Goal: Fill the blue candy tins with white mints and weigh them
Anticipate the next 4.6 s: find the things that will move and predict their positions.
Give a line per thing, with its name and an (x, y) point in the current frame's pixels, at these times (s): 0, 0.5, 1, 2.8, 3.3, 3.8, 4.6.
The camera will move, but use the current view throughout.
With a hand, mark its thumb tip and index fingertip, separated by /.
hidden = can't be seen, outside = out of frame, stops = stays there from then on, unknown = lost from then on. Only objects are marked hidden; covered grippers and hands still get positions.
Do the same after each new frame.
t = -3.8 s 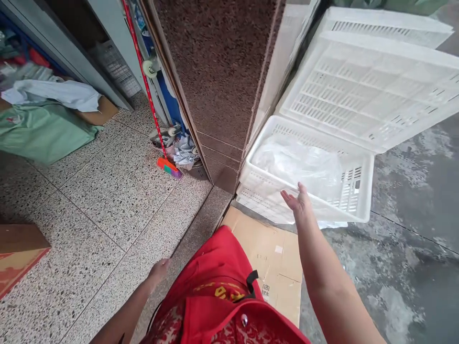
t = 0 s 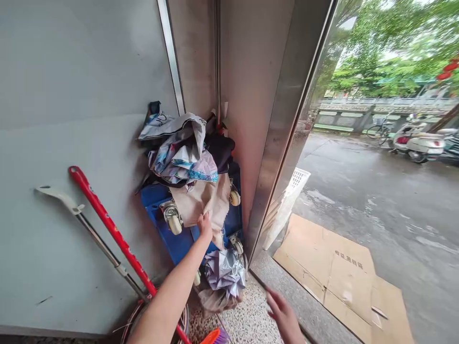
left hand: (208, 207)/(211, 211) (215, 194)/(217, 203) (207, 196)/(223, 194) unknown
right hand: (256, 276)/(253, 270) (230, 196)/(205, 202) (219, 198)/(216, 198) unknown

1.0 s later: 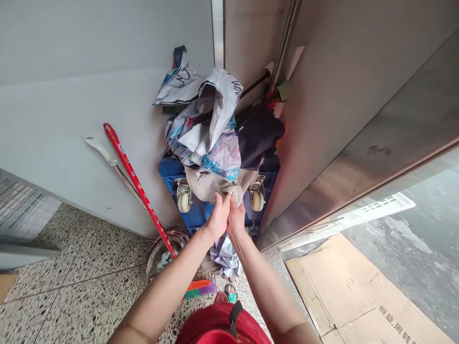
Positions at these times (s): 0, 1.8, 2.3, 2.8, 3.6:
left hand: (217, 192)/(241, 192) outside outside outside outside

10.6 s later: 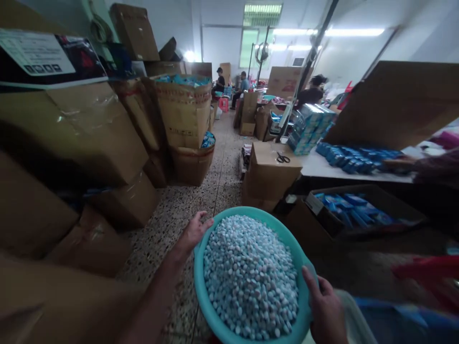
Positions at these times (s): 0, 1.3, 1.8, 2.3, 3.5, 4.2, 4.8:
teal basin of white mints: (251, 277) (236, 101) (238, 92) (232, 86) (231, 83) (239, 82) (249, 81)
left hand: (214, 220)/(208, 215) (225, 104)/(222, 108) (231, 95)/(228, 99) (226, 88)/(223, 92) (228, 83)/(226, 85) (238, 83)/(237, 85) (250, 82)/(250, 83)
right hand: (302, 265)/(302, 277) (247, 106)/(248, 111) (246, 96)/(247, 101) (238, 89)/(239, 92) (236, 86)/(236, 88) (243, 85)/(243, 87) (251, 83)/(251, 85)

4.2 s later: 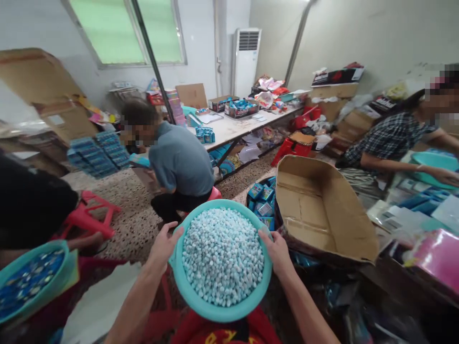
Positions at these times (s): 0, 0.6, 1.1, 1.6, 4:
teal basin of white mints: (222, 259) (239, 155) (258, 140) (260, 131) (250, 109)
left hand: (185, 225)/(179, 222) (225, 139)/(221, 141) (254, 131)/(251, 134) (253, 122)/(250, 126) (257, 107)/(256, 111)
right hand: (260, 229)/(263, 234) (262, 158)/(265, 165) (270, 146)/(273, 155) unknown

